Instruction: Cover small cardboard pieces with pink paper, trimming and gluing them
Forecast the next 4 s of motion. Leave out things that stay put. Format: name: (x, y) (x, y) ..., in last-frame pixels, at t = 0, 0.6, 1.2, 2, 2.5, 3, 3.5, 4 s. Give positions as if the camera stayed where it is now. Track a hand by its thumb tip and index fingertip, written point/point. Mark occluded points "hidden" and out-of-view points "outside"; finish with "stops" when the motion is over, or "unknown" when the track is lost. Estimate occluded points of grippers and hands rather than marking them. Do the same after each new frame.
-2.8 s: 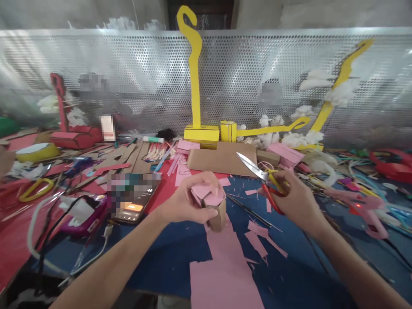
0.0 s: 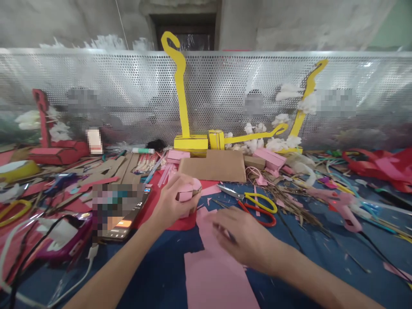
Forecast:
small cardboard box partly covered in pink paper: (189, 193) (191, 196) (194, 201) (192, 190) (187, 188) (185, 185) stops
scissors with yellow and red handles: (243, 198) (243, 198) (243, 198) (243, 198) (243, 198) (243, 198) (244, 198) (250, 192)
left hand: (198, 193)/(195, 187) (200, 197)/(198, 190) (204, 206)/(202, 190) (202, 197)/(193, 179) (195, 185)/(186, 169) (218, 214)/(212, 203) (221, 203)/(220, 213) (217, 200)/(218, 210)
right hand: (216, 233)/(201, 224) (219, 208)/(204, 193) (220, 202)/(212, 191) (222, 197)/(225, 202) (225, 194)/(228, 200) (222, 203)/(223, 206) (261, 212)/(256, 204) (252, 207)/(253, 194)

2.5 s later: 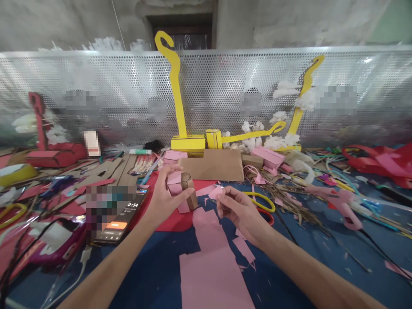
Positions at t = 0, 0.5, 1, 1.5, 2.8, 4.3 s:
scissors with yellow and red handles: (252, 198) (252, 198) (241, 197) (246, 191) (233, 210) (259, 203)
small pink paper piece: (216, 193) (213, 201) (212, 206) (209, 204) (207, 209) (221, 192)
left hand: (190, 185)/(181, 169) (212, 215)/(207, 204) (216, 203)/(215, 214) (211, 201)/(214, 210) (211, 205)/(216, 211) (197, 192)/(183, 171)
right hand: (220, 194)/(223, 200) (216, 204)/(218, 207) (258, 211)/(253, 203) (249, 206)/(250, 193) (241, 223)/(238, 208) (226, 192)/(230, 201)

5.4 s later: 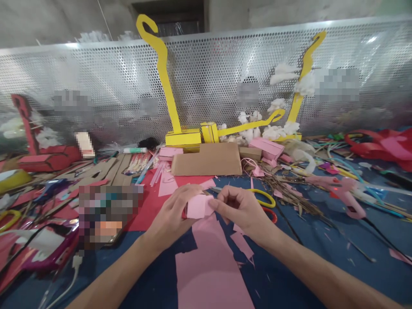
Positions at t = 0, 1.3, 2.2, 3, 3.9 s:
small cardboard box partly covered in pink paper: (198, 207) (197, 204) (176, 182) stops
large pink paper sheet: (210, 266) (210, 266) (210, 266) (201, 287) (194, 291)
small pink paper piece: (209, 205) (209, 203) (253, 194) (231, 249) (239, 231)
left hand: (202, 210)/(202, 193) (204, 213)/(196, 191) (189, 187)/(172, 170) (190, 188)/(175, 171) (187, 186)/(176, 167)
right hand: (209, 203)/(223, 210) (211, 214)/(206, 196) (251, 194)/(248, 193) (231, 244)/(228, 244) (352, 218)/(355, 214)

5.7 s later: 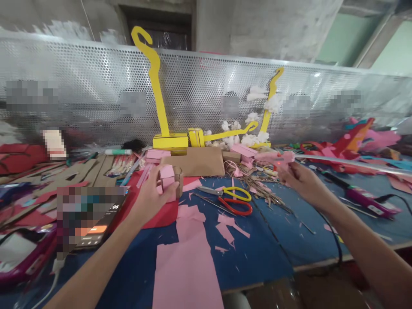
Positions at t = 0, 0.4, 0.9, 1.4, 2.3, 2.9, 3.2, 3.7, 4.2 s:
small cardboard box partly covered in pink paper: (171, 179) (168, 176) (179, 184) (181, 187) (180, 186) stops
pink hot glue gun: hidden (222, 164) (218, 180) (218, 182) (220, 180) stops
left hand: (177, 182)/(170, 168) (174, 183)/(168, 167) (182, 192)/(178, 177) (184, 193)/(180, 178) (182, 191)/(179, 178) (181, 192)/(179, 180) (180, 191)/(178, 178) stops

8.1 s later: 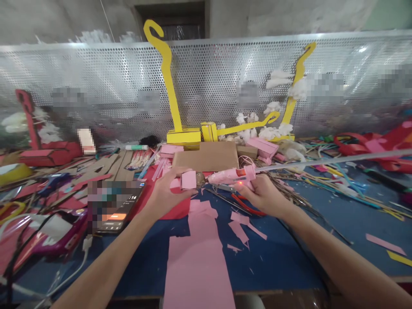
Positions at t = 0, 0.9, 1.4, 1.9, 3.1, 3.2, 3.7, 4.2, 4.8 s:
small cardboard box partly covered in pink paper: (191, 180) (184, 176) (184, 177) (184, 176) (182, 173) (183, 174) (192, 181) (193, 183) (195, 184)
small pink paper piece: (236, 217) (236, 217) (236, 217) (236, 217) (208, 221) (211, 201) (213, 177) (209, 179) (207, 182)
pink hot glue gun: (236, 176) (327, 165) (332, 182) (329, 184) stops
left hand: (194, 190)/(190, 172) (190, 184)/(182, 167) (191, 184)/(182, 168) (191, 185)/(183, 167) (190, 181)/(181, 164) (190, 182)/(181, 165) (195, 190)/(190, 172) (197, 191)/(192, 174) (197, 193)/(194, 176)
right hand: (234, 185)/(258, 194) (317, 168)/(317, 185) (323, 186)/(332, 198) unknown

